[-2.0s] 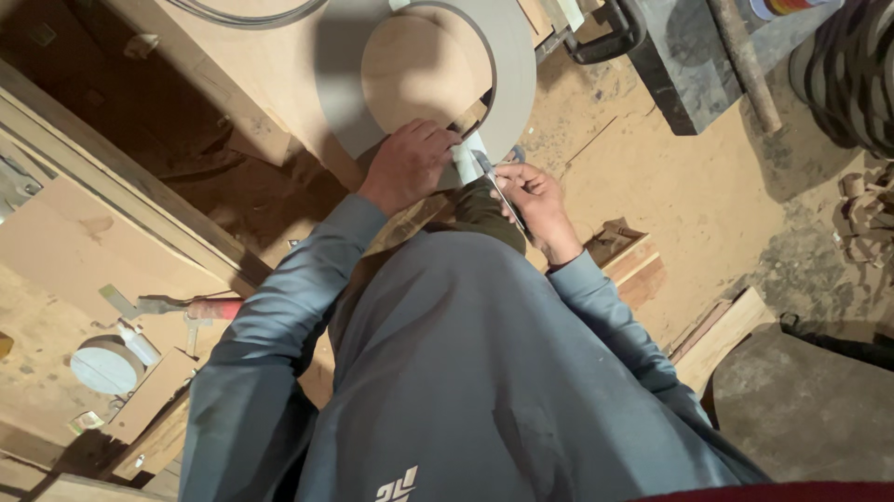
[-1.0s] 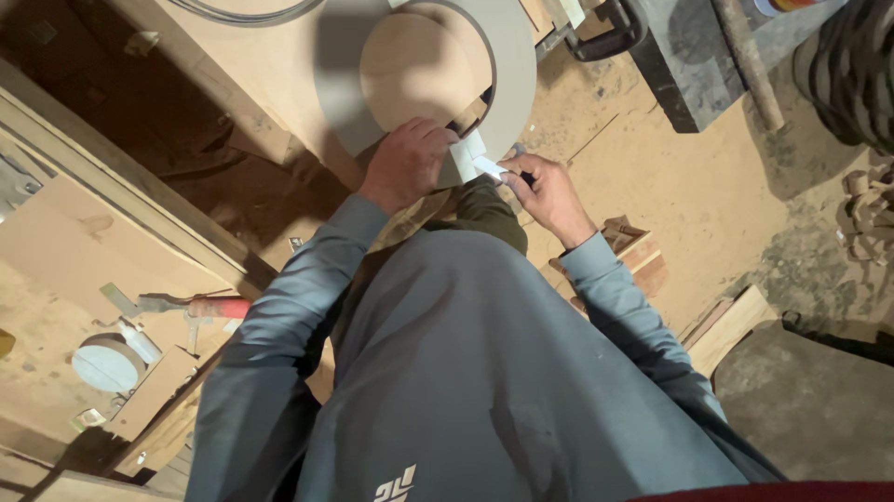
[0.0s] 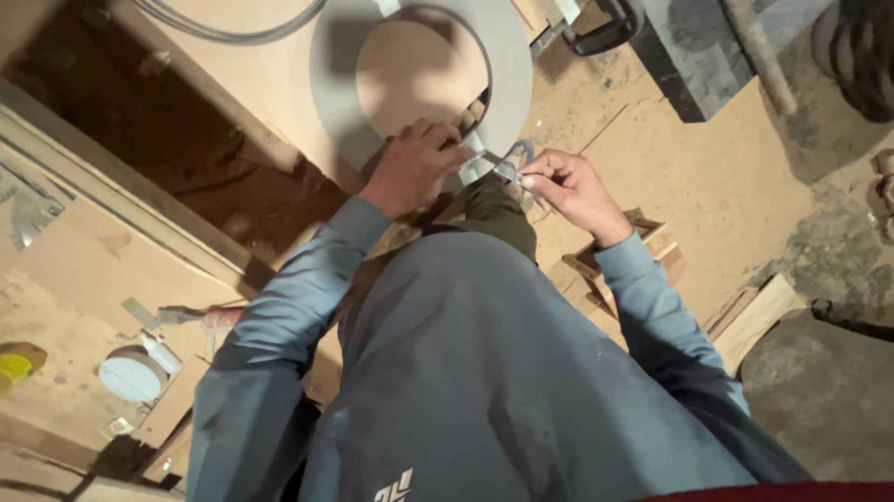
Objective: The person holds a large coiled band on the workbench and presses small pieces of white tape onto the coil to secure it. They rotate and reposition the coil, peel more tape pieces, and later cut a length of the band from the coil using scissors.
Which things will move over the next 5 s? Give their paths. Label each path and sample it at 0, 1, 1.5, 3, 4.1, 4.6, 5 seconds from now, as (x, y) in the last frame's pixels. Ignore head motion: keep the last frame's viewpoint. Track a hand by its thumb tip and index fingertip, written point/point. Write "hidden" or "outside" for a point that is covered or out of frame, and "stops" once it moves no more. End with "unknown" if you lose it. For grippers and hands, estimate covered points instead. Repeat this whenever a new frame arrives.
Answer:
grey coil of edge banding: (420, 72) (404, 77) (412, 105) (428, 112) (442, 145) stops
thin metal cutting blade: (514, 177) (528, 96) (527, 112) (498, 153) (509, 151) (513, 156) (516, 157)
left hand: (453, 168)/(469, 158) (438, 188)/(436, 179) (444, 228)/(439, 212) (467, 195)/(461, 211) (460, 217)/(448, 220) (455, 221)/(445, 216) (449, 193)/(435, 187)
right hand: (529, 177)/(526, 179) (490, 94)/(496, 89) (493, 119)/(494, 111) (515, 174)/(474, 150) (522, 169)/(482, 147) (524, 176)/(485, 152) (528, 178)/(492, 152)

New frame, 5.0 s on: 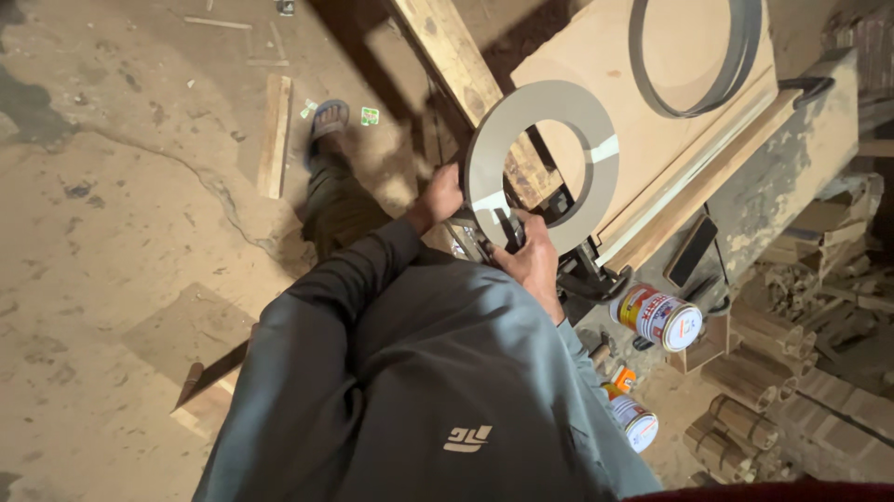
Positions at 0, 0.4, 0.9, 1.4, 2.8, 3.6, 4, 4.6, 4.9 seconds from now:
thin metal cutting blade: (510, 230) (534, 219) (525, 185) (512, 188) (572, 249) (517, 301) (513, 289) (524, 262) (521, 259)
left hand: (493, 167)/(497, 155) (499, 197)/(508, 178) (480, 212)/(529, 196) (486, 188)/(499, 188) (501, 186)/(507, 167) (493, 199)/(497, 201) (494, 203)/(507, 194) (493, 200)/(500, 200) (477, 199)/(488, 199)
right hand: (488, 243)/(515, 210) (508, 219)/(520, 198) (501, 183)/(497, 154) (507, 188)/(513, 163) (553, 239)/(558, 244) (502, 294)/(503, 294) (499, 280)/(501, 281) (509, 256)/(511, 251) (504, 252)/(515, 243)

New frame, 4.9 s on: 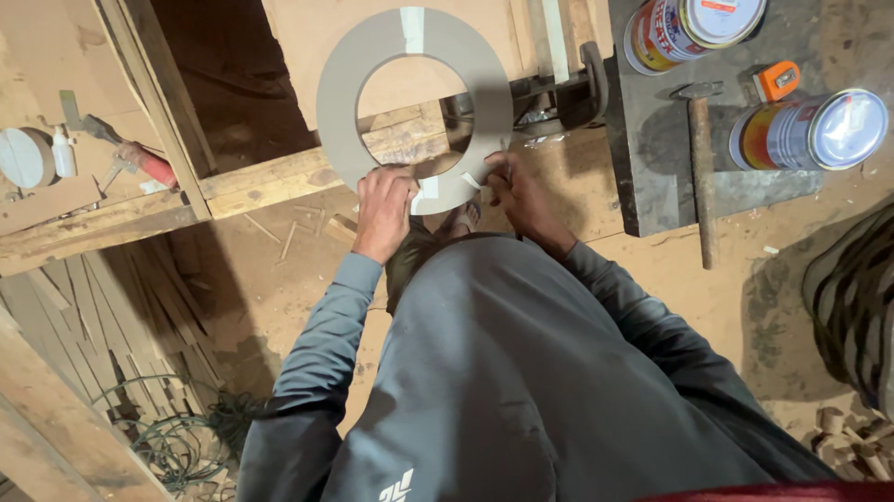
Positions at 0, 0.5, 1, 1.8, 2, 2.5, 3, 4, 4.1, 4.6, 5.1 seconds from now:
grey coil of edge banding: (415, 112) (411, 114) (415, 112) (420, 90) (422, 90) (417, 91) (412, 102) (403, 117) stops
thin metal cutting blade: (506, 160) (502, 163) (507, 155) (516, 140) (520, 134) (523, 136) (521, 135) (499, 174) (497, 174) (515, 188) (500, 156)
piece of white tape: (419, 190) (409, 210) (407, 223) (389, 227) (392, 226) (396, 227) (375, 226) (443, 163) (442, 167) (454, 163) (456, 168)
left hand: (413, 194)/(414, 186) (403, 212)/(403, 210) (401, 239)/(403, 238) (412, 200)/(384, 202) (415, 199)/(389, 200) (402, 199)/(383, 198) (378, 211)/(363, 216) (449, 196)/(443, 185) (446, 194)/(441, 193) (451, 193)/(445, 194) (448, 179)/(440, 175)
right hand: (487, 177)/(486, 158) (484, 178)/(481, 150) (492, 173)/(485, 151) (489, 151)/(485, 136) (492, 147)/(487, 135) (491, 145)/(486, 132) (497, 152)/(489, 145) (478, 187)/(457, 160) (478, 186)/(457, 152) (501, 131)/(487, 127) (465, 172)/(461, 171)

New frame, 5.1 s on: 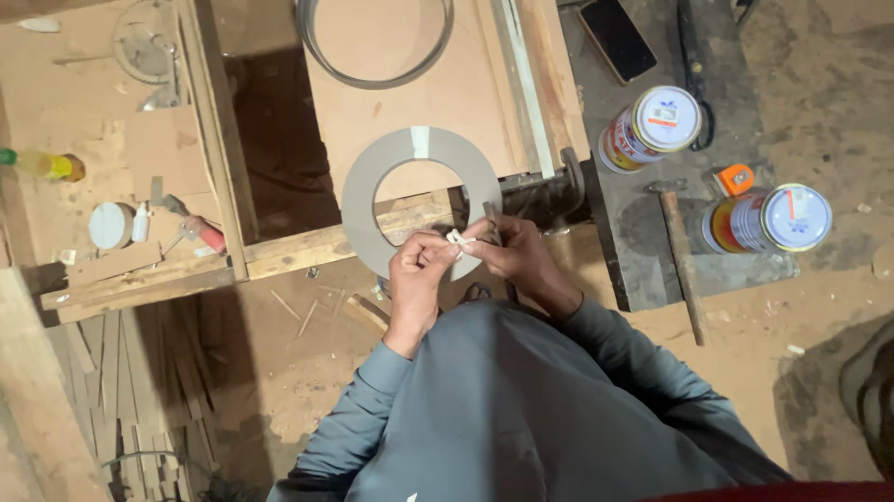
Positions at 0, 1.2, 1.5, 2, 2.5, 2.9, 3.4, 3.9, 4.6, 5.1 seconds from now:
grey coil of edge banding: (422, 205) (422, 205) (422, 205) (422, 205) (422, 205) (422, 205) (432, 210) (437, 206) (408, 186) (402, 184)
thin metal cutting blade: (496, 233) (512, 232) (512, 229) (519, 253) (507, 241) (532, 260) (506, 281) (489, 284) (515, 272) (488, 254)
piece of white tape: (460, 241) (321, 326) hidden hidden hidden hidden hidden hidden hidden hidden
left hand: (454, 252)/(448, 249) (301, 316)/(320, 304) (301, 345)/(259, 331) (305, 318)/(290, 322) (303, 333)/(279, 325) (337, 284)/(320, 279) (405, 303)/(432, 264) (418, 178)/(405, 128) (362, 144)/(356, 114) (329, 163)/(353, 152)
right hand: (467, 244)/(464, 244) (496, 247)/(495, 254) (495, 251)/(492, 256) (521, 235)/(494, 257) (509, 253)/(492, 256) (500, 271)/(510, 272) (478, 265)/(495, 268) (459, 279)/(458, 288) (490, 266)/(499, 257) (461, 254)/(466, 237)

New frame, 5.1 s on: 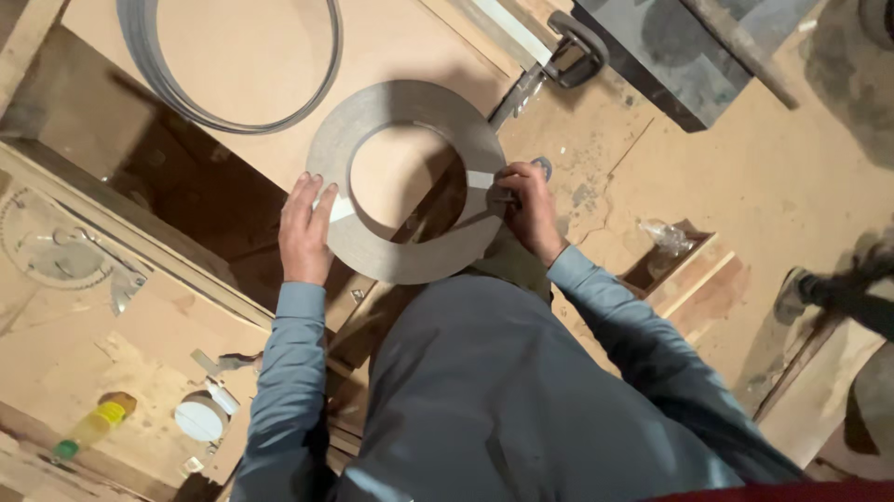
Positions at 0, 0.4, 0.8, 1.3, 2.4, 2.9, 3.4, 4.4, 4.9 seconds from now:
grey coil of edge banding: (407, 181) (414, 182) (414, 182) (412, 187) (397, 197) (395, 198) (395, 198) (399, 195) (402, 193)
thin metal cutting blade: (531, 179) (527, 170) (485, 177) (409, 216) (396, 205) (395, 205) (397, 204) (396, 208) (404, 209)
piece of white tape: (339, 209) (339, 209) (305, 238) (284, 276) (277, 292) stops
left hand: (319, 215)/(332, 187) (337, 229)/(357, 200) (354, 229)/(330, 207) (365, 236)/(360, 230) (362, 232)/(354, 225) (362, 232)/(353, 225) (360, 233)/(352, 228) (360, 231)/(350, 222) (365, 230)/(352, 220)
right hand: (503, 197)/(500, 180) (513, 170)/(528, 152) (491, 197)/(482, 183) (421, 220)/(416, 212) (399, 203)/(398, 194) (398, 204)/(402, 195) (400, 205)/(403, 193) (395, 213)/(397, 202) (400, 220)/(399, 209)

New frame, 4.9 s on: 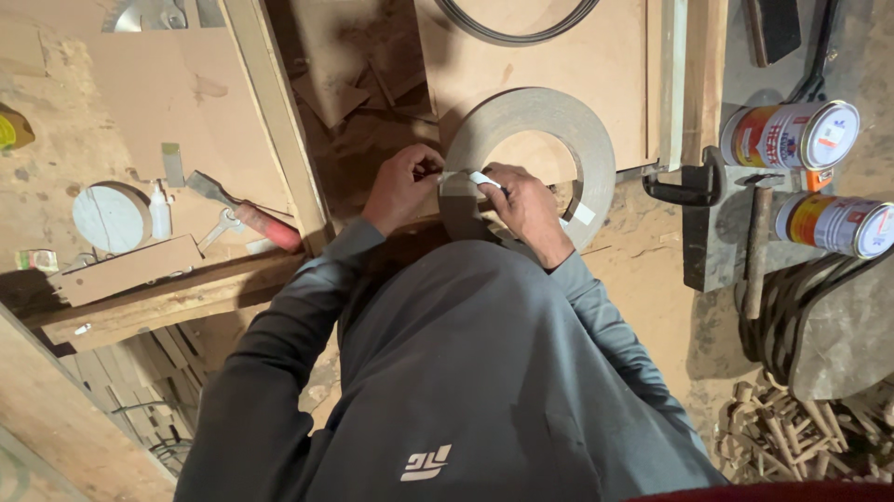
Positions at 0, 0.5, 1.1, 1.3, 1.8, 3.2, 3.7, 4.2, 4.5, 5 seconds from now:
thin metal cutting blade: (489, 183) (538, 184) (533, 243) (532, 245) (526, 239) (535, 230) (532, 213) (531, 203) (538, 205) (537, 220)
piece of white tape: (453, 179) (460, 183) (453, 179) (444, 175) (444, 170) (417, 169) (402, 156) (479, 196) (495, 190) (500, 200)
left hand: (448, 173)/(445, 156) (460, 184)/(467, 175) (445, 179)/(457, 170) (439, 178)/(447, 171) (438, 180)/(453, 159) (426, 172)/(407, 175) (405, 140)/(394, 151) (470, 202)/(476, 198) (481, 198)/(490, 186) (490, 204)/(492, 176)
right hand: (480, 189)/(482, 178) (534, 187)/(532, 189) (537, 238)/(527, 238) (534, 239)/(525, 238) (529, 233)/(520, 233) (516, 230)/(518, 234) (506, 208)/(511, 214) (504, 188)/(507, 187) (511, 193)/(513, 191) (512, 209)/(504, 198)

